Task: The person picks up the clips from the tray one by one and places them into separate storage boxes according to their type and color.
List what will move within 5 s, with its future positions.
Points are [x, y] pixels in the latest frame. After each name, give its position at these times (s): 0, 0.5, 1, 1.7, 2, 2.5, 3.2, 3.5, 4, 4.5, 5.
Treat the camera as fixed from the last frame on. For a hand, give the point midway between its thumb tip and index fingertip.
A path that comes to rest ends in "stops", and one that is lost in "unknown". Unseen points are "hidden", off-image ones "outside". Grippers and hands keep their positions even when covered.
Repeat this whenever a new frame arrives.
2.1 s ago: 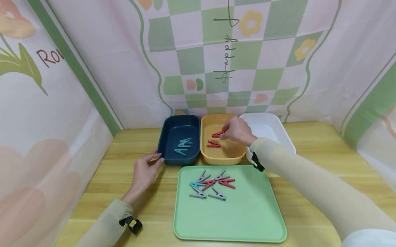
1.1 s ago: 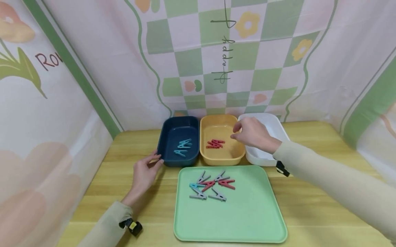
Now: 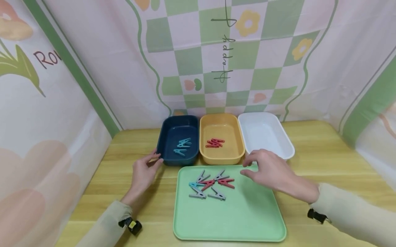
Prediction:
red clothespin: [226, 183] [226, 183] [226, 183] [226, 183] [226, 183] [230, 184] [232, 185] [234, 185] [237, 187] [241, 188] [242, 188]
right hand: [250, 171] [254, 184] [254, 192] [243, 188] [241, 188] [245, 188] [244, 187] [246, 189] [251, 190] [255, 191] [255, 189]

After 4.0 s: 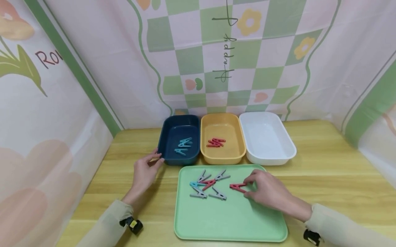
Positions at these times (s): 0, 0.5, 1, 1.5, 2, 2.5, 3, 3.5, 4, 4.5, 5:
red clothespin: [238, 187] [242, 188] [243, 188] [244, 189] [244, 188] [245, 182] [247, 168] [248, 155] [244, 144] [239, 136] [233, 132]
right hand: [252, 191] [256, 191] [256, 189] [256, 190] [257, 189] [258, 183] [260, 170] [261, 155] [258, 145] [252, 136] [246, 132]

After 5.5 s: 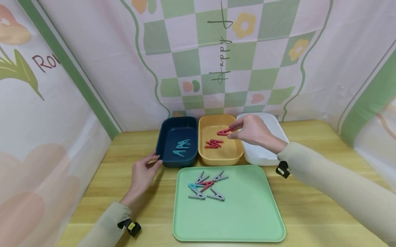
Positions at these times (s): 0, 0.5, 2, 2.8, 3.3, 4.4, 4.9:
red clothespin: [225, 132] [220, 134] [213, 143] [218, 149] stops
right hand: [237, 133] [231, 134] [223, 143] [230, 137] [237, 136] [248, 159] [249, 174]

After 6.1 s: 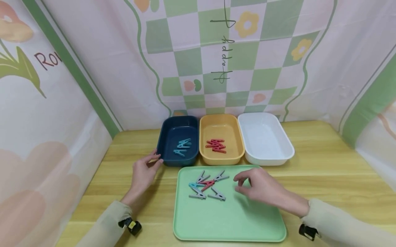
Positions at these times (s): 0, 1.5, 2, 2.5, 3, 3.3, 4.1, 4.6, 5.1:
gray clothespin: [220, 177] [222, 181] [224, 182] [225, 182] [226, 183] [227, 182] [229, 182] stops
right hand: [242, 185] [233, 179] [236, 182] [237, 183] [238, 184] [241, 184] stops

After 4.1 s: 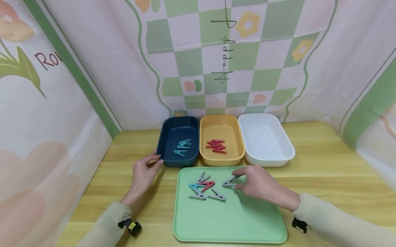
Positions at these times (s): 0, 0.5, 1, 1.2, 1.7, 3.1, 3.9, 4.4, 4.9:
gray clothespin: [230, 183] [230, 183] [231, 183] [231, 183] [231, 180] [241, 145] [254, 133] [258, 131] [260, 132]
right hand: [243, 182] [242, 182] [244, 185] [243, 184] [244, 181] [255, 146] [267, 133] [271, 131] [272, 132]

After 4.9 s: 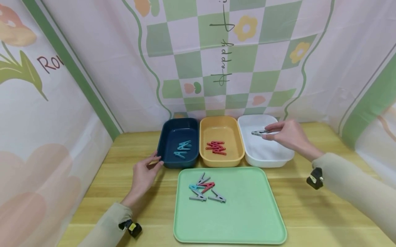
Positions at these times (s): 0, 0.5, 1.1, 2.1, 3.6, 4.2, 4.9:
gray clothespin: [259, 133] [258, 134] [256, 135] [254, 138] [254, 145] stops
right hand: [271, 133] [269, 134] [268, 134] [265, 137] [265, 140] [256, 152] [255, 177]

